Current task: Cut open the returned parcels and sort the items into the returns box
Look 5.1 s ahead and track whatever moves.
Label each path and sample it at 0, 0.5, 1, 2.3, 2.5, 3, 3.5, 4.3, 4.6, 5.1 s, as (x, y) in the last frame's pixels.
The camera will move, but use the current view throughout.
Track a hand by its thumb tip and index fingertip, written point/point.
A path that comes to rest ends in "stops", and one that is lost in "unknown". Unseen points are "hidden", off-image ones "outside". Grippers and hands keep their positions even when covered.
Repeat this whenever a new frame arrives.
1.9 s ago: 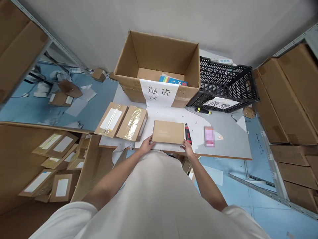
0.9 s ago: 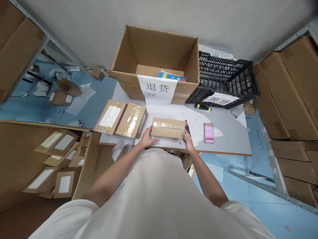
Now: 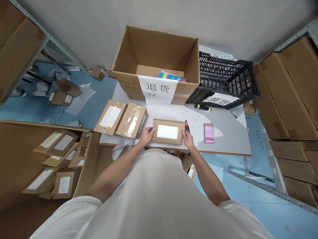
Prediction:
small taped cardboard parcel: (168, 131) (168, 128) (169, 127) stops
red and black utility knife: (187, 127) (187, 127) (187, 127) (188, 127) (192, 115) (163, 121) (165, 121) (195, 125) (204, 126) (197, 131)
left hand: (155, 129)/(154, 129) (154, 139)/(154, 129) (154, 133)/(154, 127) (161, 132)/(164, 130) (162, 135)/(167, 131) (162, 134)/(167, 131) (161, 133)/(167, 130) (161, 133)/(167, 130) (165, 134)/(168, 130) (170, 135)/(168, 117)
right hand: (182, 131)/(180, 130) (180, 142)/(180, 131) (181, 137)/(181, 130) (188, 132)/(191, 125) (189, 123)/(189, 114) (172, 125)/(162, 121) (173, 125)/(162, 122) (207, 130)/(193, 126) (205, 134)/(203, 125) (195, 136)/(195, 129)

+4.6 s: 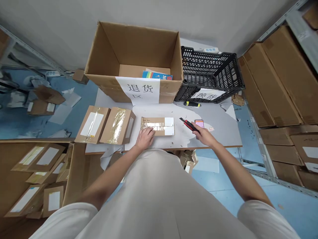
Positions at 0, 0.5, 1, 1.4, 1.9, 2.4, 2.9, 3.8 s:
red and black utility knife: (190, 125) (182, 132) (184, 139) (183, 134) (172, 124) (174, 143) (179, 124) (181, 134)
left hand: (155, 137)/(157, 132) (159, 137)/(155, 118) (159, 136)/(155, 117) (162, 135)/(151, 117) (154, 139)/(152, 131) (158, 123)/(158, 109) (152, 132)/(141, 122) (157, 139)/(153, 121)
right hand: (194, 132)/(192, 123) (185, 135)/(185, 128) (186, 143)/(183, 136) (182, 138)/(181, 135) (172, 126)/(171, 124) (174, 143)/(173, 143) (180, 124)/(179, 124) (182, 139)/(183, 131)

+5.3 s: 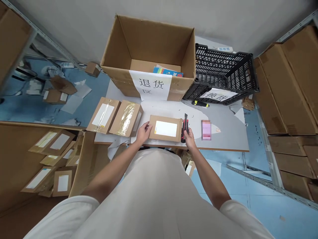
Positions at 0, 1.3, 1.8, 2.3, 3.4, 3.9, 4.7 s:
small taped cardboard parcel: (165, 129) (165, 122) (165, 122) (167, 124) (170, 123) (170, 124) (166, 123)
red and black utility knife: hidden (186, 122) (162, 120) (165, 121) (193, 133) (194, 139) (178, 123)
left hand: (151, 127)/(149, 123) (156, 129)/(153, 123) (157, 131)/(162, 127) (159, 132)/(163, 128) (168, 134)/(167, 116) (167, 133)/(167, 116) (158, 135)/(157, 127)

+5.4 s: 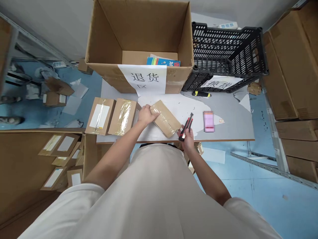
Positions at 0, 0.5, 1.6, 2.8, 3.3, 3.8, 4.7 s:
small taped cardboard parcel: (164, 119) (164, 121) (165, 121) (150, 122) (151, 124) (158, 127) (160, 127)
red and black utility knife: (186, 127) (189, 126) hidden hidden hidden hidden (184, 134)
left hand: (160, 116)/(152, 109) (163, 127)/(159, 112) (163, 128)/(160, 115) (151, 134)/(153, 115) (157, 127)/(156, 116) (158, 131)/(151, 119) (159, 134)/(148, 116)
right hand: (187, 127)/(186, 126) (190, 129)/(192, 121) unknown

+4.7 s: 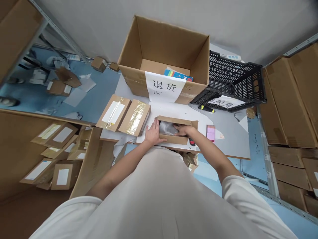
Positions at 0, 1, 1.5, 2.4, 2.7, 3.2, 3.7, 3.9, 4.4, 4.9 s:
small taped cardboard parcel: (173, 131) (174, 131) (176, 138) (177, 132) stops
white foam wrap sheet: (168, 129) (172, 126) (172, 127) (169, 120) (173, 112) (177, 93) (181, 97) (163, 100) (163, 97) (163, 97)
black crossword puzzle book: hidden hidden hidden (165, 119) (167, 113) (167, 106) (168, 120) (191, 113) (192, 114) (179, 114)
left hand: (167, 139)/(158, 120) (166, 137)/(159, 118) (165, 141)/(161, 120) (164, 118)/(161, 118) (155, 111)/(154, 109) (162, 111)/(159, 102) (155, 107)/(154, 107) (145, 99)/(143, 99) (163, 103)/(172, 108) (163, 123)/(166, 116)
right hand: (175, 135)/(173, 126) (180, 126)/(179, 126) (187, 129)/(185, 129) (177, 130)/(169, 129) (186, 127)/(192, 116) (187, 114)/(184, 111) (186, 112)/(185, 104) (198, 113)/(202, 106) (198, 123)/(200, 119) (206, 100)/(202, 94)

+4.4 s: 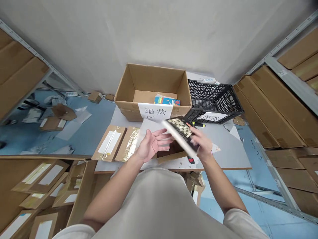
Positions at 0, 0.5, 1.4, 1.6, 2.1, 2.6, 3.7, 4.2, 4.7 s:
small taped cardboard parcel: (172, 153) (172, 153) (172, 153) (172, 153) (172, 153) (172, 153) (172, 153) (172, 153) (173, 144)
black crossword puzzle book: (182, 135) (171, 136) (179, 146) (165, 135) (170, 132) (180, 139) (168, 132) (169, 96) (170, 103)
left hand: (154, 131)/(163, 132) (158, 147)/(159, 140) (165, 153)/(169, 148) (148, 145)/(161, 142) (154, 148)/(155, 144) (163, 150)/(164, 151) (154, 147)/(156, 147) (146, 152)/(145, 150) (147, 140)/(147, 141)
right hand: (188, 142)/(189, 138) (190, 121)/(187, 116) (183, 124)/(177, 117) (182, 121)/(180, 120) (185, 116)/(181, 115) (181, 117)/(178, 110) (183, 115)/(179, 115) (181, 96)/(182, 95) (207, 127)/(208, 125)

